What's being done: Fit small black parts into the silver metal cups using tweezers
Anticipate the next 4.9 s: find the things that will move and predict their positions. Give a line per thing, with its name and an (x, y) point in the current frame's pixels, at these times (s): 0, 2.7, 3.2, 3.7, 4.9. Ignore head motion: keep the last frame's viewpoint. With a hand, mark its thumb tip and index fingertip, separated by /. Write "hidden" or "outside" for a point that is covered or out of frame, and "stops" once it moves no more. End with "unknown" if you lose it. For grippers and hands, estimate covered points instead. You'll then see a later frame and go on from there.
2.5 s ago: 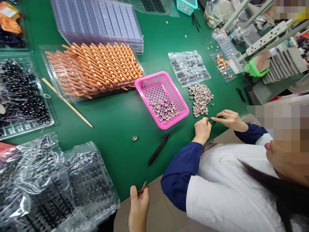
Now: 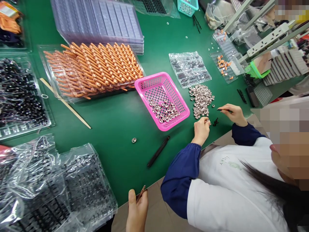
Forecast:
left hand: (209, 121)/(211, 119) outside outside unknown

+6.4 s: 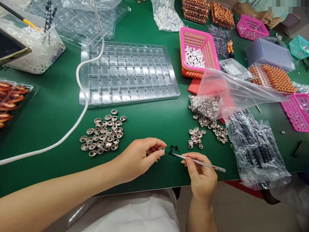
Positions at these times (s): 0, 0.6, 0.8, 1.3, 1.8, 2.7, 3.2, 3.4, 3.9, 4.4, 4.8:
metal tweezers: (199, 162) (197, 173) (196, 173) (197, 174) (197, 176) (192, 178) (190, 181) (190, 182) (192, 180) (193, 189) (183, 189)
silver metal cup: (162, 149) (164, 146) (163, 146) (164, 147) (166, 151) (166, 151) (167, 151) (167, 151) (167, 151) (168, 156) (169, 163)
left hand: (165, 153)/(166, 151) (163, 148)/(169, 146) (163, 148)/(170, 146) (163, 149)/(168, 147) (165, 153)/(172, 150) (165, 154)/(172, 148) (165, 153)/(170, 150) (165, 152)/(171, 151) (166, 153)/(170, 150) (168, 157)/(173, 156) (170, 166)/(174, 165)
right hand: (187, 159)/(187, 157) (183, 166)/(183, 161) (182, 165)/(183, 161) (184, 166)/(184, 162) (183, 166)/(185, 164) (178, 168)/(179, 164) (177, 168)/(178, 167) (177, 168)/(178, 166) (180, 169)/(182, 167) (181, 170)/(179, 165) (174, 168)/(170, 166)

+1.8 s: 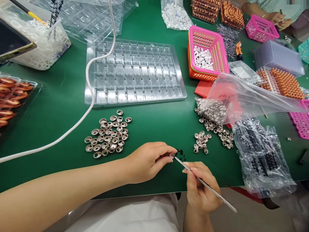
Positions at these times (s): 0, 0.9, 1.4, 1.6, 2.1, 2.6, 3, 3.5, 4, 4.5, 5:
metal tweezers: (205, 184) (199, 186) (197, 188) (197, 189) (199, 188) (201, 197) (190, 196) (188, 200) (186, 206) (187, 208) (187, 209)
silver metal cup: (172, 155) (172, 155) (172, 155) (172, 155) (172, 155) (174, 161) (175, 169) (174, 172) (174, 176) (175, 177) (174, 180)
left hand: (171, 157)/(178, 155) (171, 158)/(178, 152) (171, 157)/(176, 154) (171, 157)/(176, 155) (172, 157)/(176, 155) (175, 163)/(179, 161) (177, 172)/(181, 171) (176, 175)/(180, 175) (174, 177)/(180, 180) (174, 179)/(179, 180) (172, 181)/(179, 184)
right hand: (189, 172)/(193, 170) (183, 173)/(186, 170) (183, 173)/(185, 173) (183, 173)/(185, 173) (186, 175)/(189, 173) (187, 176)/(186, 172) (180, 173)/(176, 172) (180, 183)/(174, 178) (182, 190)/(173, 184) (188, 194)/(174, 182) (184, 195)/(173, 186)

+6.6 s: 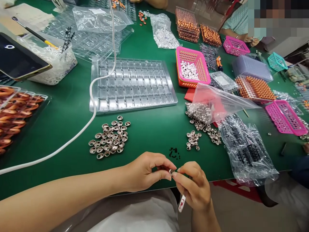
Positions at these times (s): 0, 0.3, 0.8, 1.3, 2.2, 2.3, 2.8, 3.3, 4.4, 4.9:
metal tweezers: (186, 191) (184, 192) (182, 196) (186, 195) (180, 195) (180, 196) (185, 200) (204, 198) (216, 184) (221, 180)
silver metal cup: (172, 172) (172, 173) (170, 173) (172, 170) (171, 174) (171, 174) (172, 175) (174, 178) (131, 139) (131, 139)
left hand: (172, 175)/(176, 174) (172, 176)/(176, 176) (169, 174)/(174, 177) (172, 175)/(176, 175) (171, 176)/(175, 177) (170, 176)/(175, 177) (173, 180)/(176, 178) (177, 186)/(177, 176) (173, 143)/(173, 145) (187, 146)/(187, 143)
right hand: (179, 178)/(173, 176) (179, 183)/(172, 180) (181, 186)/(169, 180) (181, 179)/(173, 175) (181, 187)/(170, 179) (180, 185)/(170, 179) (179, 181)/(174, 182) (189, 178)/(192, 181) (203, 171)/(205, 171) (215, 173)/(205, 167)

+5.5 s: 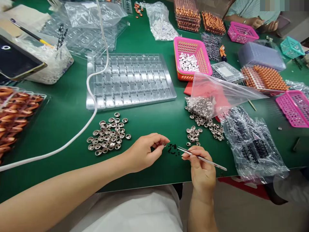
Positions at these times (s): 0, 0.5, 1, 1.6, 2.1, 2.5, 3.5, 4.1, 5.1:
metal tweezers: (202, 159) (196, 160) (194, 163) (192, 167) (193, 166) (192, 167) (193, 175) (190, 177) (190, 182)
silver metal cup: (165, 144) (164, 144) (164, 142) (163, 142) (163, 142) (163, 142) (167, 151) stops
left hand: (162, 146)/(169, 145) (161, 144)/(169, 144) (163, 145)/(169, 143) (163, 144)/(169, 142) (164, 144)/(166, 143) (164, 144)/(166, 144) (167, 154)/(172, 152) stops
right hand: (194, 156)/(192, 154) (185, 158)/(186, 155) (183, 161)/(185, 158) (181, 163)/(181, 160) (181, 162)/(182, 160) (181, 163)/(181, 161) (180, 167)/(182, 165) (179, 167)/(179, 165) (178, 167)/(177, 167)

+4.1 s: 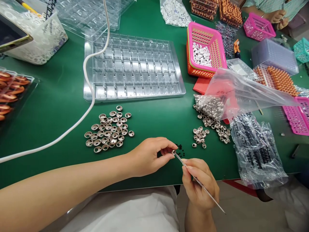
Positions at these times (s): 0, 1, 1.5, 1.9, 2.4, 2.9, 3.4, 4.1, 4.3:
metal tweezers: (199, 182) (199, 188) (196, 189) (196, 190) (195, 192) (205, 172) (197, 187) (221, 184) (211, 184)
silver metal cup: (174, 152) (175, 153) (175, 152) (175, 154) (177, 165) (177, 160) (177, 160) (176, 156) (176, 156)
small black part: (174, 152) (176, 154) (175, 152) (175, 154) (177, 165) (177, 160) (177, 160) (176, 156) (176, 156)
left hand: (173, 155)/(178, 151) (174, 155)/(178, 153) (175, 155)/(178, 152) (175, 157)/(179, 154) (176, 167)/(181, 166) (176, 162)/(181, 160) (176, 162)/(181, 160) (175, 158)/(179, 156) (175, 157)/(179, 155)

